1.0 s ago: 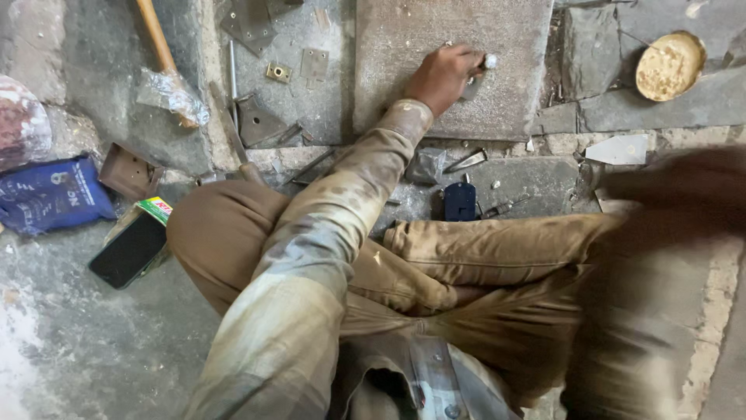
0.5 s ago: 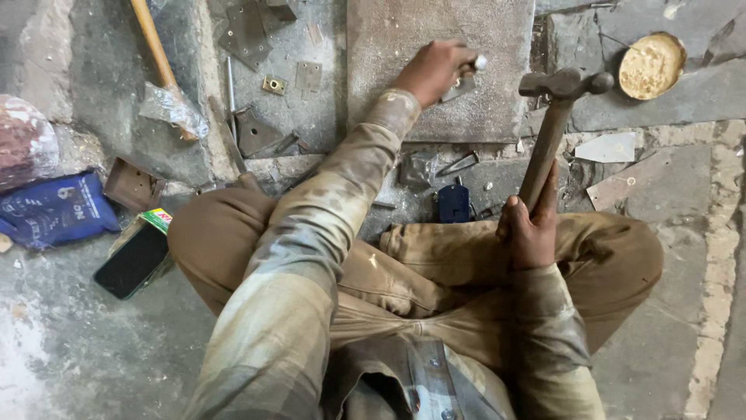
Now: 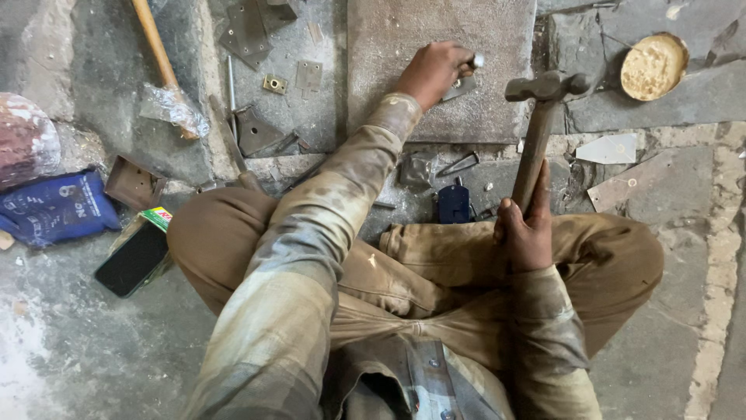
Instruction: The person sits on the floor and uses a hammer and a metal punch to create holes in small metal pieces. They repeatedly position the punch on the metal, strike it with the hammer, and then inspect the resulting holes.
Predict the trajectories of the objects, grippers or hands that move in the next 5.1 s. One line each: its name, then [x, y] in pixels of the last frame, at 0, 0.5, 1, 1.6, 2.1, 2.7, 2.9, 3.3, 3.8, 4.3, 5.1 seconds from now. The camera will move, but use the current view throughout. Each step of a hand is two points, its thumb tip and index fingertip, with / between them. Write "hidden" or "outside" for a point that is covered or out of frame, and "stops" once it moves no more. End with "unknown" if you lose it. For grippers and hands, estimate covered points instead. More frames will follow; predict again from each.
ball-peen hammer with dark wooden handle: [535, 145] [697, 179] [522, 150] [522, 148] [706, 199] [536, 152] [533, 147] [524, 147] [702, 157] [511, 147] [451, 298]
steel punch: [472, 63] [472, 67] [471, 70] [469, 61] [468, 62] [472, 53] [468, 52] [466, 56] [468, 57] [457, 55] [407, 30]
small rectangular metal plate: [458, 89] [458, 89] [458, 89] [458, 89] [458, 89] [458, 89] [458, 89] [458, 89] [458, 89] [455, 77] [307, 83]
left hand: [467, 70]/[467, 68] [468, 78]/[471, 64] [466, 76]/[468, 70] [463, 68]/[463, 66] [460, 70]/[464, 65] [465, 63]/[467, 55] [462, 65]/[462, 56] [462, 65]/[463, 57] [458, 68]/[462, 60] [457, 59]/[454, 51] [330, 104]/[309, 92]
right hand: [507, 202]/[547, 161] [593, 196]/[663, 133] [504, 202]/[537, 157] [502, 206]/[535, 160] [618, 191]/[697, 125] [503, 209]/[544, 167] [503, 206]/[542, 164] [496, 208]/[537, 166] [596, 197]/[681, 130] [489, 207]/[517, 161] [634, 180]/[643, 153]

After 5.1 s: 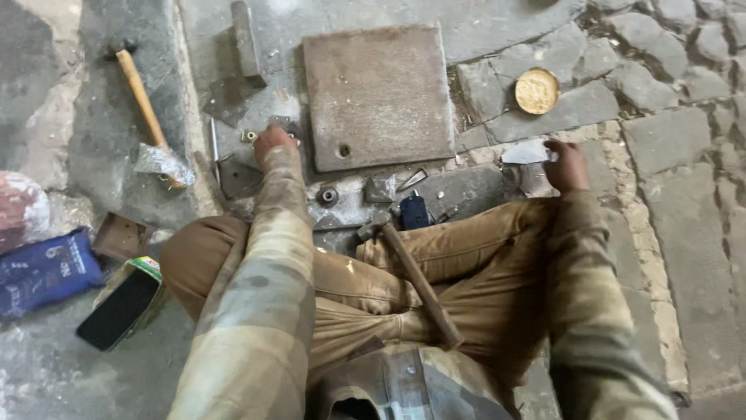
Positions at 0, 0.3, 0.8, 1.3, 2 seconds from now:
ball-peen hammer with dark wooden handle: [410, 271] [410, 271] [410, 271] [410, 271] [428, 244]
steel punch: [347, 73] [325, 63] [346, 61] [425, 152] [434, 100]
small rectangular metal plate: [280, 124] [284, 128] [291, 135] [297, 141] [297, 141]
tapered light-grey metal plate: [527, 152] [522, 159] [428, 116] [417, 119] [417, 119]
left hand: [299, 138]/[282, 132] [327, 64]/[316, 53] [356, 65]/[354, 62] [429, 140]/[427, 147] [432, 101]/[431, 106]
right hand: [543, 162]/[541, 140] [523, 169]/[520, 146] [429, 129]/[430, 106] [424, 161]/[424, 161] [425, 253]/[425, 227]

